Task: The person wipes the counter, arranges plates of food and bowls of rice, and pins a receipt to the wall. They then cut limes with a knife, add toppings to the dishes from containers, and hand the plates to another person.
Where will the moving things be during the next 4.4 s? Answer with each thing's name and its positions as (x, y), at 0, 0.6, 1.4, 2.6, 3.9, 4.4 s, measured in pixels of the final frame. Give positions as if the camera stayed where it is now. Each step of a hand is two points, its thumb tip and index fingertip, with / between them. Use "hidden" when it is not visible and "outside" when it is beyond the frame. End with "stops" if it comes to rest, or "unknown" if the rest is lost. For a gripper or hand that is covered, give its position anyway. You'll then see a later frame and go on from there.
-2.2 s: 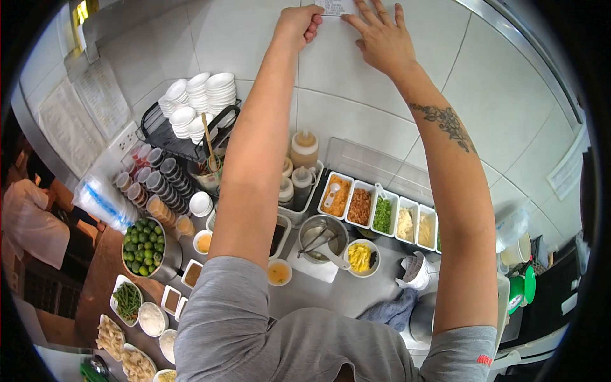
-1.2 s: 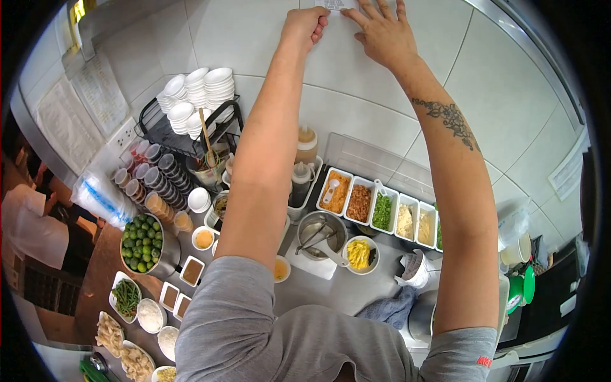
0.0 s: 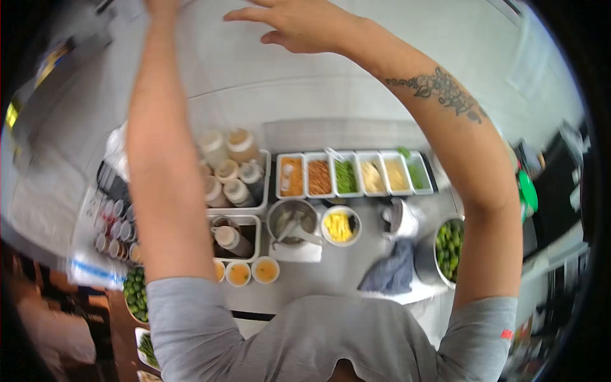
orange-handled knife: hidden (523, 291) (521, 268) (530, 263) (505, 263) (502, 261)
small green lime: hidden hidden (498, 237) (512, 253) hidden hidden
left hand: outside (457, 246)/(456, 233) (503, 274)/(501, 256) (514, 257)/(506, 250) (483, 260)/(470, 259) (481, 258)/(468, 256)
right hand: (272, 36)/(235, 13) (554, 221)/(556, 208) (492, 253)/(494, 246) (516, 252)/(512, 247) (490, 234)/(487, 229) (500, 227)/(492, 224)

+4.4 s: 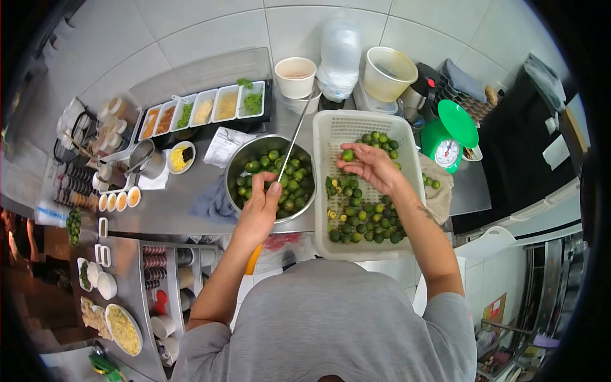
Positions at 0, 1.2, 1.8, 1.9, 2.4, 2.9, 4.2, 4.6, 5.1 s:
orange-handled knife: (278, 183) (349, 209) (291, 202) (280, 198) (305, 203) (334, 210) (337, 206) (348, 211) (341, 217)
small green lime: (347, 155) (368, 189) hidden hidden hidden hidden hidden hidden hidden
small green lime: hidden hidden (344, 168) (343, 167) (351, 161) (366, 178) hidden hidden hidden
left hand: (275, 183)/(272, 181) (346, 213)/(340, 191) (287, 202)/(287, 187) (276, 196)/(277, 184) (300, 208)/(300, 191) (327, 220)/(325, 197) (332, 205)/(334, 188) (343, 213)/(342, 190) (337, 222)/(333, 197)
right hand: (356, 151)/(344, 147) (370, 180)/(364, 173) (351, 170)/(344, 158) (350, 170)/(341, 161) (357, 166)/(349, 155) (361, 181)/(360, 167) (371, 181)/(361, 172) (374, 183)/(368, 174) (368, 181)/(365, 171)

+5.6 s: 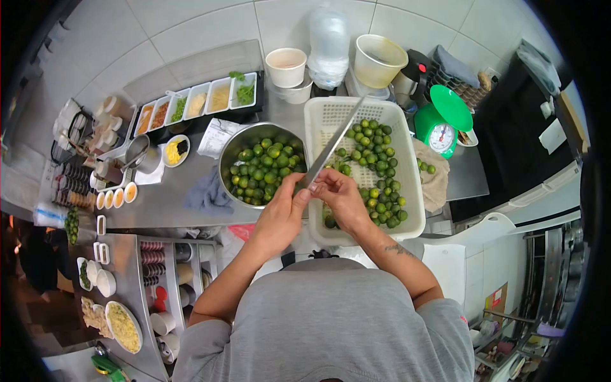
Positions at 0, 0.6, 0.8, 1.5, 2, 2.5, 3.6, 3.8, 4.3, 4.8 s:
orange-handled knife: (305, 183) (257, 175) (299, 183) (326, 200) (309, 186) (266, 170) (351, 178) (360, 189) (335, 159) (258, 170)
small green lime: hidden (354, 149) (356, 154) (361, 171) (317, 184) hidden hidden hidden hidden hidden
small green lime: hidden hidden hidden hidden hidden hidden (374, 158) (385, 164) (340, 161) hidden
left hand: (304, 191)/(302, 177) (258, 174)/(255, 159) (296, 184)/(297, 167) (324, 211)/(320, 186) (310, 194)/(302, 175) (263, 171)/(255, 166) (354, 177)/(347, 191) (362, 197)/(352, 183) (338, 166)/(329, 152) (257, 168)/(256, 163)
right hand: (312, 186)/(310, 178) (359, 147)/(354, 142) (366, 152)/(355, 147) (358, 167)/(357, 157) (317, 184)/(318, 176) (346, 137)/(339, 127) (379, 162)/(374, 151) (386, 157)/(384, 148) (341, 160)/(337, 152) (348, 175)/(345, 168)

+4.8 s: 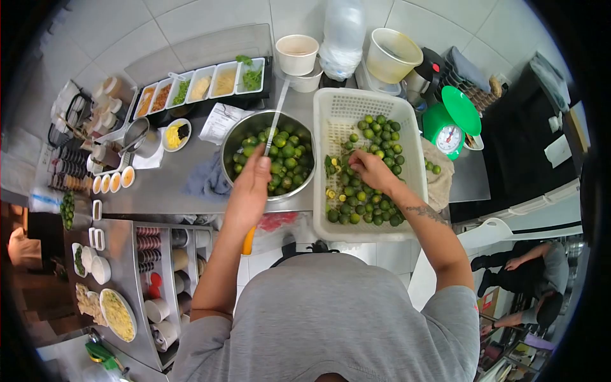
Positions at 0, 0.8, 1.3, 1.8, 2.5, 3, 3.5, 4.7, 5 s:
orange-handled knife: (264, 160) (349, 180) (348, 192) (348, 174) (300, 177) (337, 187) (342, 190) (280, 166) (292, 169)
small green lime: (349, 159) (360, 173) (374, 173) (355, 172) hidden hidden hidden hidden hidden
left hand: (264, 158)/(262, 152) (349, 179)/(353, 178) (348, 200)/(341, 178) (352, 174)/(345, 159) (295, 177)/(300, 163) (336, 187)/(339, 173) (341, 198)/(337, 186) (279, 171)/(273, 162) (289, 174)/(282, 157)
right hand: (354, 169)/(352, 162) (367, 175)/(362, 164) (376, 166)/(372, 156) (360, 166)/(359, 158) (349, 197)/(350, 190) (356, 183)/(356, 166) (369, 174)/(364, 160) (381, 160)/(373, 148) (374, 157)/(370, 149)

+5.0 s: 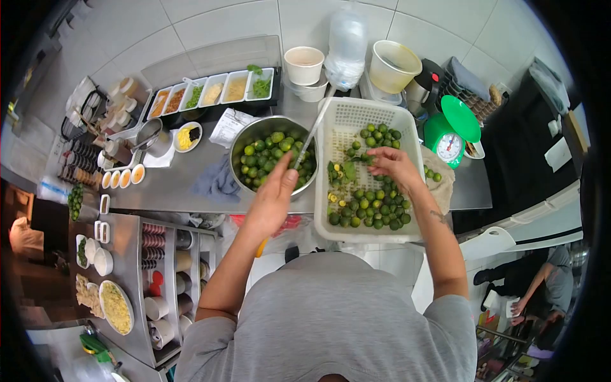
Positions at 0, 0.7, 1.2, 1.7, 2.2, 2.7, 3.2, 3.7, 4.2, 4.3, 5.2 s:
orange-handled knife: (295, 168) (339, 183) (306, 163) (316, 168) (350, 175) (351, 175) (288, 158) (325, 179) (347, 182) (346, 191) (280, 161)
small green lime: (368, 159) (358, 173) (296, 169) hidden hidden hidden hidden hidden hidden hidden hidden
small green lime: hidden hidden hidden (356, 157) (374, 172) (365, 170) hidden hidden hidden hidden hidden
small green lime: hidden hidden hidden hidden hidden hidden hidden (353, 164) (367, 169) (373, 175) hidden
left hand: (292, 171)/(286, 158) (338, 195)/(331, 172) (302, 169)/(293, 165) (312, 168)/(316, 160) (352, 172)/(353, 188) (348, 186)/(340, 164) (287, 159)/(284, 162) (322, 180)/(326, 166) (346, 183)/(345, 170) (347, 196)/(344, 175) (281, 161)/(277, 152)
right hand: (374, 162)/(370, 155) (353, 171)/(354, 163) (342, 165)/(347, 152) (361, 161)/(353, 151) (378, 177)/(373, 165) (357, 171)/(357, 164) (341, 186)/(337, 176) (361, 166)/(353, 156) (373, 171)/(367, 163) (375, 167)/(372, 158) (358, 194)/(354, 186)

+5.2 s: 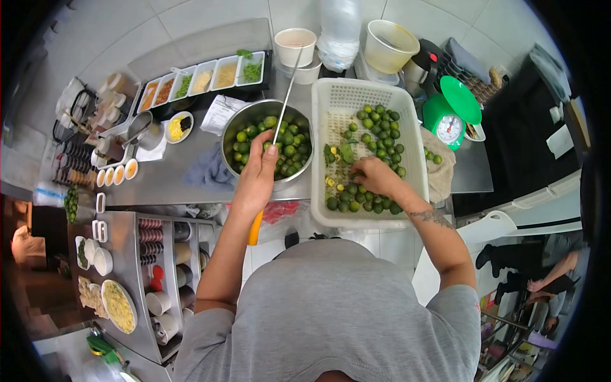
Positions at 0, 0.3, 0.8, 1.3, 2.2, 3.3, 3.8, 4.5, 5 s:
orange-handled knife: (273, 146) (299, 160) (331, 178) (329, 159) (347, 171) (341, 177) (302, 154) (312, 167) (325, 175)
small green lime: hidden (355, 149) (360, 153) (334, 163) hidden hidden hidden hidden hidden
small green lime: hidden hidden hidden hidden (359, 151) (368, 152) (309, 156) hidden hidden
left hand: (273, 146)/(269, 137) (295, 162)/(296, 154) (330, 190)/(324, 171) (331, 168)/(325, 150) (349, 172)/(345, 157) (341, 187)/(336, 160) (300, 161)/(297, 146) (308, 170)/(315, 152) (323, 180)/(322, 158)
right hand: (356, 178)/(352, 169) (364, 147)/(351, 141) (362, 143)/(355, 135) (337, 157)/(329, 154) (366, 154)/(354, 143) (370, 145)/(370, 139) (322, 161)/(318, 154) (357, 153)/(346, 141) (356, 163)/(349, 145)

